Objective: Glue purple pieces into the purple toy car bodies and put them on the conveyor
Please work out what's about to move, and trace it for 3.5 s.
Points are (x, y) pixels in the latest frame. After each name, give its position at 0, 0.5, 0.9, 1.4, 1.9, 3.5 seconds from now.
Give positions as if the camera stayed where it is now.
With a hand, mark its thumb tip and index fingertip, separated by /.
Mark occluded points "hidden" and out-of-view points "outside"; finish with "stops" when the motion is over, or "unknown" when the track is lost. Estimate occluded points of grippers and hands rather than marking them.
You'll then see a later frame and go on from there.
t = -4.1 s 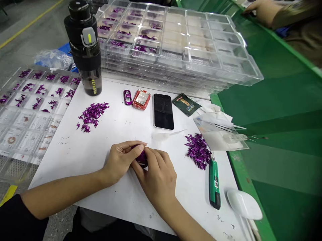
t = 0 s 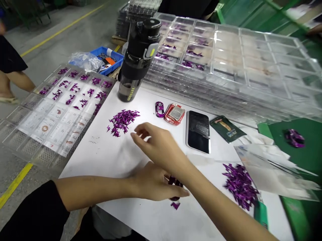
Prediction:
purple toy car body: (175, 185) (177, 184) (172, 161) (172, 161) (178, 168) (175, 177)
small purple piece: hidden (138, 134) (190, 163) (206, 169) (184, 166) hidden
left hand: (190, 198)/(185, 188) (190, 203)/(178, 193) (189, 166)/(178, 149) (188, 173)/(179, 152) (180, 174)/(185, 158) (170, 180)/(182, 175)
right hand: (136, 138)/(137, 138) (140, 135)/(143, 138) (189, 169)/(193, 159) (198, 173)/(197, 164) (183, 174)/(180, 164) (255, 199)/(273, 187)

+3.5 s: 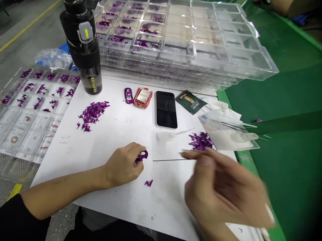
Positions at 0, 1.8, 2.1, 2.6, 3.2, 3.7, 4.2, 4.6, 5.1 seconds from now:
purple toy car body: (141, 156) (144, 159) (148, 157) (166, 156) (163, 157) (161, 154) (165, 158) (183, 175) outside
left hand: (137, 160)/(147, 153) (148, 167)/(148, 161) (152, 165)/(154, 154) (146, 156)/(152, 142) (147, 153)/(153, 141) (149, 148)/(149, 136) (152, 151)/(149, 138) (149, 155)/(148, 140) (145, 144)/(149, 145)

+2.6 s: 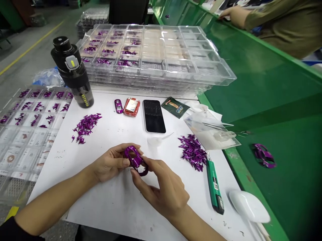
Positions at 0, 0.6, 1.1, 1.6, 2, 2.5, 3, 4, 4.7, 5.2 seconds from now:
purple toy car body: (136, 160) (135, 161) (133, 158) (134, 161) (144, 173) outside hidden hidden hidden hidden
purple toy car body: (263, 155) (263, 155) (263, 155) (263, 155) (263, 155) (263, 155) hidden (126, 163) (121, 157) (119, 156)
white glue bottle: (155, 141) (155, 141) (155, 141) (155, 141) (155, 141) (155, 141) (155, 141) (169, 155) (169, 200) (168, 198)
left hand: (132, 162)/(138, 149) (133, 159)/(139, 147) (135, 154)/(136, 143) (136, 157)/(136, 145) (134, 161)/(135, 147) (133, 151)/(139, 152) (138, 160)/(144, 161) (139, 159)/(134, 138) (141, 166)/(137, 141) (141, 166)/(137, 140)
right hand: (133, 167)/(141, 157) (134, 165)/(140, 158) (134, 163)/(137, 155) (134, 165)/(136, 155) (133, 171)/(133, 162) outside (275, 189)/(276, 188) (174, 148)/(166, 144) (152, 180)/(162, 204) (152, 181)/(162, 205)

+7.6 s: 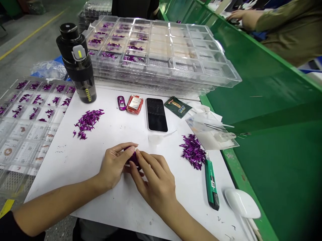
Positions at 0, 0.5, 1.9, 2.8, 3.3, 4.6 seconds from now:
white glue bottle: (156, 139) (156, 139) (180, 200) (178, 199) (176, 142) hidden
left hand: (136, 146)/(137, 146) (142, 156)/(146, 155) (148, 169)/(141, 143) (149, 169)/(141, 144) (141, 159)/(138, 142) (145, 169)/(142, 153)
right hand: (135, 162)/(134, 152) (131, 159)/(136, 166) (159, 183)/(175, 205) (159, 183)/(167, 201) (172, 143)/(173, 135) (131, 134)/(133, 127)

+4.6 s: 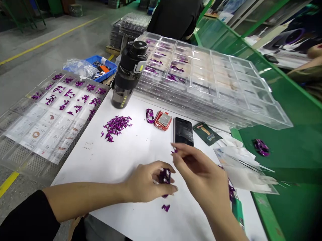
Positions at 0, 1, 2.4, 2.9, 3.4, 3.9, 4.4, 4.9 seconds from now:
purple toy car body: (165, 179) (188, 173) (179, 174) (178, 179) (178, 180) (175, 181) (174, 184) (192, 193)
thin metal needle: hidden hidden hidden (284, 186) (193, 184) (198, 184) (194, 184) hidden
small purple piece: (175, 151) (170, 166) hidden hidden hidden hidden hidden hidden
left hand: (183, 194)/(175, 174) (173, 176)/(168, 159) (173, 181)/(168, 161) (161, 181)/(169, 175) (159, 181)/(169, 175) (168, 187)/(168, 179) (170, 193)/(166, 184) (173, 197)/(182, 193)
right hand: (173, 153)/(174, 146) (175, 170)/(170, 162) unknown

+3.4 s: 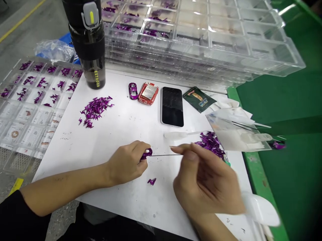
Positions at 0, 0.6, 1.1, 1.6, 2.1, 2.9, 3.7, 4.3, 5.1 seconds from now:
purple toy car body: (145, 154) (144, 156) (144, 159) (156, 166) (199, 165) hidden hidden outside hidden
purple toy car body: (278, 144) (278, 144) (278, 144) (278, 144) (278, 144) (278, 144) (278, 144) (278, 144) (150, 158)
left hand: (141, 157)/(151, 150) (150, 161)/(149, 154) (151, 167)/(147, 159) (152, 170)/(160, 165) (157, 156)/(163, 139) (154, 151)/(159, 137) (166, 174)/(161, 152) (170, 173)/(169, 160) (162, 159)/(158, 143)
right hand: (179, 155)/(190, 142) (186, 153)/(197, 144) (172, 154)/(183, 145) unknown

